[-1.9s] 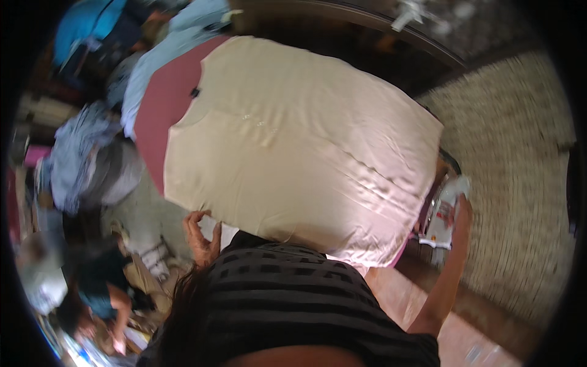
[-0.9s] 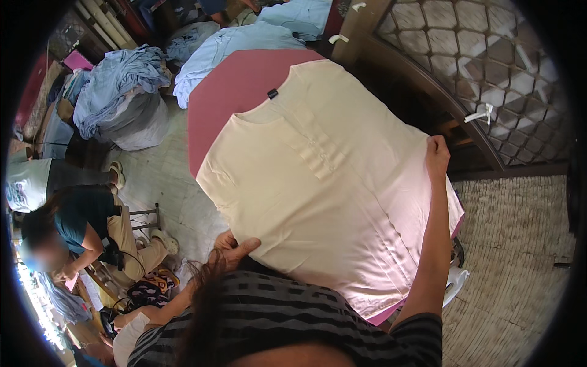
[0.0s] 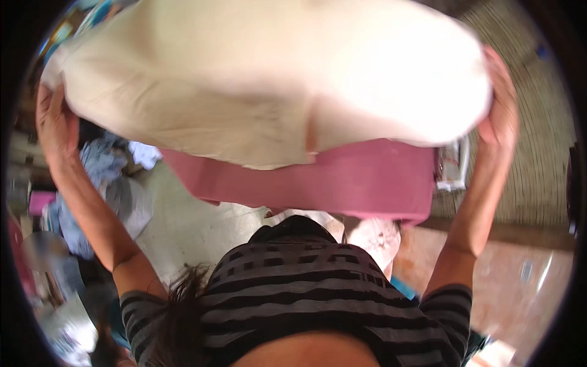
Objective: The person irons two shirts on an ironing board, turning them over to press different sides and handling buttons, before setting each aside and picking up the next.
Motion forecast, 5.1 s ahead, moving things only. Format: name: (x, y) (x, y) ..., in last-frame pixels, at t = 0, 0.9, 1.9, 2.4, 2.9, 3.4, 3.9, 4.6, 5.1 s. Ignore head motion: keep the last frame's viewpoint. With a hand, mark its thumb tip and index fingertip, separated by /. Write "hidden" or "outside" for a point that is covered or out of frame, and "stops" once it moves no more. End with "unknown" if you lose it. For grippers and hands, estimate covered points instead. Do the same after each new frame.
cream shirt: (275, 78) (417, 257) (404, 265) (382, 244) (380, 244) (368, 242) (363, 243) (354, 240) (354, 242)
left hand: (61, 83)/(60, 67) (465, 196)/(478, 190) (425, 199)/(427, 201) (355, 219)/(357, 212) (378, 188)/(380, 181) (336, 202)/(337, 196) (328, 209)/(321, 198) (326, 245)/(323, 240) (328, 247)/(326, 243)
right hand: (488, 60)/(480, 46) outside/(467, 361) (438, 328)/(440, 325) (380, 307)/(382, 305) (406, 303)/(407, 301) (369, 308)/(370, 306) (353, 304)/(356, 302) (392, 252)/(397, 250) (392, 260)/(392, 258)

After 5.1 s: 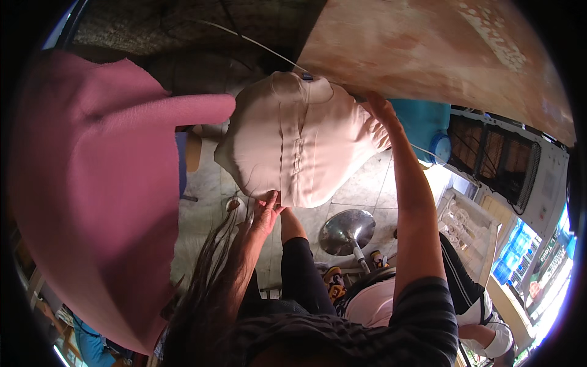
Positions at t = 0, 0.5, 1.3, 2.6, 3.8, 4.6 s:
cream shirt: (298, 138) (291, 133) (292, 134) outside hidden hidden
light blue buttoned shirt: hidden hidden hidden outside (87, 335) (72, 340)
left hand: (275, 193)/(273, 187) (274, 184)/(271, 179) (288, 185)/(266, 173) outside/(134, 362) (106, 334)/(99, 335) (87, 328)/(80, 329)
right hand: (362, 95)/(362, 91) (319, 90)/(313, 69) (307, 93)/(308, 88) (88, 305)/(78, 304) (62, 321)/(63, 326) unknown

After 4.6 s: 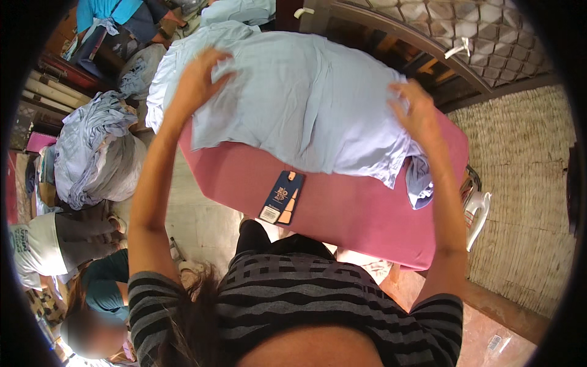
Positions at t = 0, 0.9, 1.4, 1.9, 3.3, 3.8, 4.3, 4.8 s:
light blue buttoned shirt: (307, 106) (316, 101) (276, 131) (233, 124) hidden (310, 140) (385, 158) (390, 159)
left hand: (228, 75)/(230, 58) (225, 130)/(226, 128) (229, 128)/(226, 120) (174, 171)/(167, 164) unknown
right hand: (393, 102)/(393, 88) (470, 128)/(468, 128) (451, 62)/(456, 54) unknown

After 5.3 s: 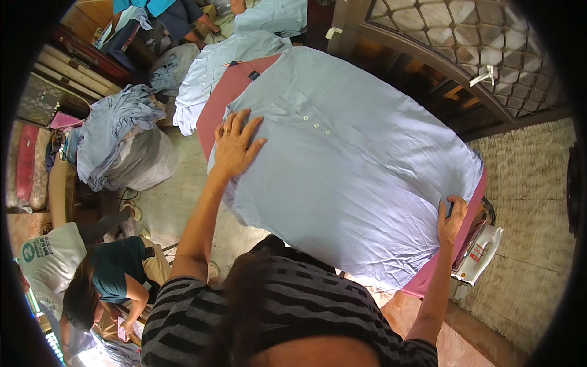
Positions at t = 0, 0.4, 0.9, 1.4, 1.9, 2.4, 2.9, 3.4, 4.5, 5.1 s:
light blue buttoned shirt: (339, 165) (344, 157) (361, 168) (372, 172) (375, 179) (366, 176) (368, 174) (372, 175) (357, 173) (370, 176)
left hand: (264, 141)/(262, 122) (292, 65)/(283, 55) (291, 55)/(287, 49) (368, 160)/(375, 144) (384, 176)/(394, 177) (394, 181)/(400, 178) (390, 182)/(395, 183) (426, 215)/(435, 210) (346, 131)/(349, 128) (360, 134)/(365, 129)
right hand: (444, 204)/(451, 198) (444, 207)/(452, 201) (463, 208)/(468, 206) (460, 194)/(464, 196) (440, 229)/(443, 221) (434, 216)/(436, 207) (436, 214)/(439, 203) (437, 221)/(451, 209) (447, 227)/(452, 213) (446, 229)/(457, 214)

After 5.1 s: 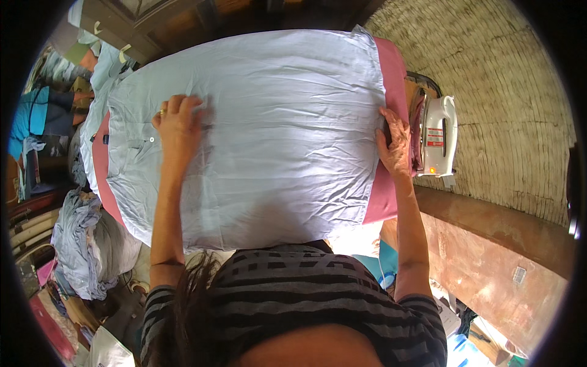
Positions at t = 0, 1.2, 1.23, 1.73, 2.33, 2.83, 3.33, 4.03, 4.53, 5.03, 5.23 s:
light blue buttoned shirt: (252, 138) (246, 139) (246, 139) (246, 139) (243, 140) (234, 145) (239, 143) (236, 143) (228, 144) stops
white clothes iron: (435, 137) (423, 164) (416, 167) (388, 145) (376, 140) (354, 114) (356, 117) (321, 106) (255, 99) (252, 92) (265, 89)
left hand: (208, 112)/(208, 105) (351, 131)/(362, 101) (351, 130)/(362, 100) (293, 115)/(290, 91) (285, 110)/(280, 108) (274, 106)/(274, 99) (162, 133)/(162, 124) (155, 124)/(156, 128) (157, 125)/(158, 129) (159, 123)/(159, 127) (155, 127)/(155, 131)
right hand: (380, 131)/(382, 109) (440, 149)/(443, 150) (433, 153)/(437, 155) (397, 128)/(405, 129) (382, 140)/(389, 129) (362, 114)/(369, 100) (366, 115)/(375, 103) (332, 108)/(335, 90) (256, 100)/(269, 78) (248, 91)/(261, 73) (264, 89)/(271, 71)

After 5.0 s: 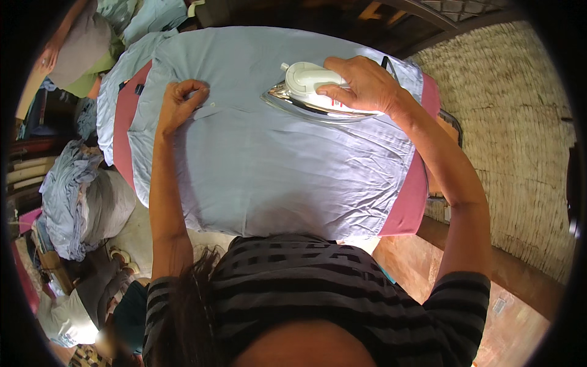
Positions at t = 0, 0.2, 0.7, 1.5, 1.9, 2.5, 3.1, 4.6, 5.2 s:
light blue buttoned shirt: (271, 133) (268, 132) (268, 137) (260, 133) (259, 131) (257, 130) (265, 139) (276, 133) (276, 133)
white clothes iron: (316, 92) (328, 93) (285, 92) (268, 88) (275, 91) (278, 95) (225, 87) (438, 143) (404, 144)
left hand: (205, 92)/(203, 96) (199, 95)/(198, 99) (203, 94)/(202, 97) (189, 117)/(187, 109) (167, 84)/(157, 89) (161, 103)/(152, 104) (157, 103)/(152, 100) (284, 137)/(285, 120) (305, 141)/(310, 138)
right hand: (320, 90)/(332, 78) (334, 93)/(342, 79) (284, 89)/(293, 73) (272, 84)/(288, 70) (281, 87)/(294, 73) (289, 98)/(295, 79) (225, 86)/(241, 70) (444, 123)/(447, 111) (407, 141)/(414, 133)

